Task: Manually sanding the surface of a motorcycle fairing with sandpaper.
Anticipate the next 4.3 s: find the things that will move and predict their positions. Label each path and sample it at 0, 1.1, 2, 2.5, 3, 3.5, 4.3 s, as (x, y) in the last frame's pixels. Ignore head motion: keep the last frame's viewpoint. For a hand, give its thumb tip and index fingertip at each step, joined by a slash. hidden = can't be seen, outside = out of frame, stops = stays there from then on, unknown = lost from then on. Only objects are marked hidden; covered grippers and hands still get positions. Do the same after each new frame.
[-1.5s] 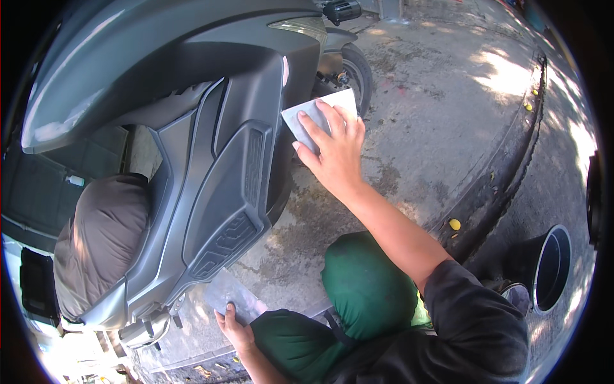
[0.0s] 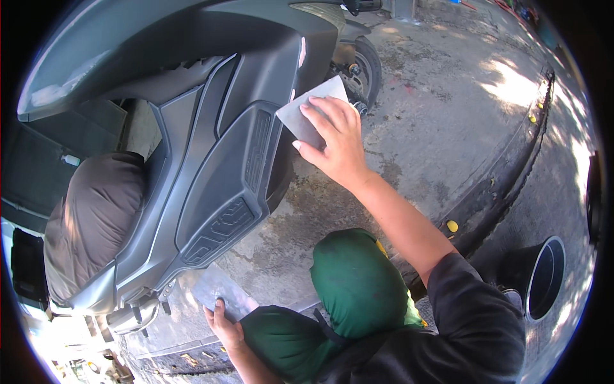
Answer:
thin gray metal spreader sheet: (313, 112) (315, 121) (318, 106) (325, 103) (322, 99) (323, 106) (305, 135)
right hand: (299, 148)/(303, 113) (300, 153)/(303, 123) (300, 138)/(303, 109) (308, 135)/(309, 108) (310, 133)/(310, 106) (310, 140)/(312, 113) (289, 166)/(293, 137)

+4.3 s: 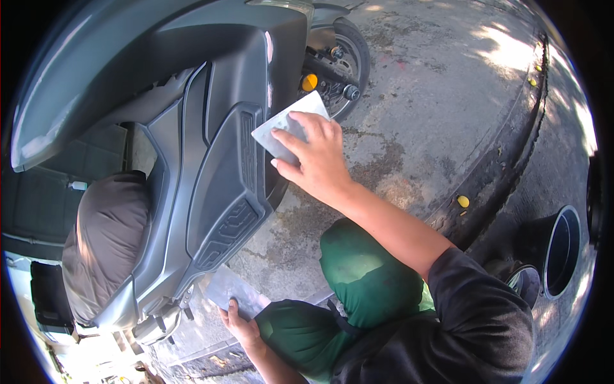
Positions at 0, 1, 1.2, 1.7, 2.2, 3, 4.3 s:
square metal scraper plate with pink filler smear: (236, 293) (277, 253) (270, 260) (251, 287) (253, 303) (175, 334) (196, 204)
thin gray metal spreader sheet: (291, 128) (307, 253) (313, 255) (300, 275) (292, 305) (295, 270) (446, 213)
left hand: (231, 302)/(219, 290) (270, 266)/(267, 257) (272, 270)/(267, 263) (258, 300)/(248, 291) (251, 312)/(246, 303) (184, 349)/(173, 342) (183, 204)/(193, 197)
right hand: (280, 162)/(279, 132) (341, 272)/(312, 264) (338, 275)/(308, 283) (325, 297)/(299, 298) (316, 325)/(291, 334) (313, 278)/(285, 273) (466, 194)/(468, 175)

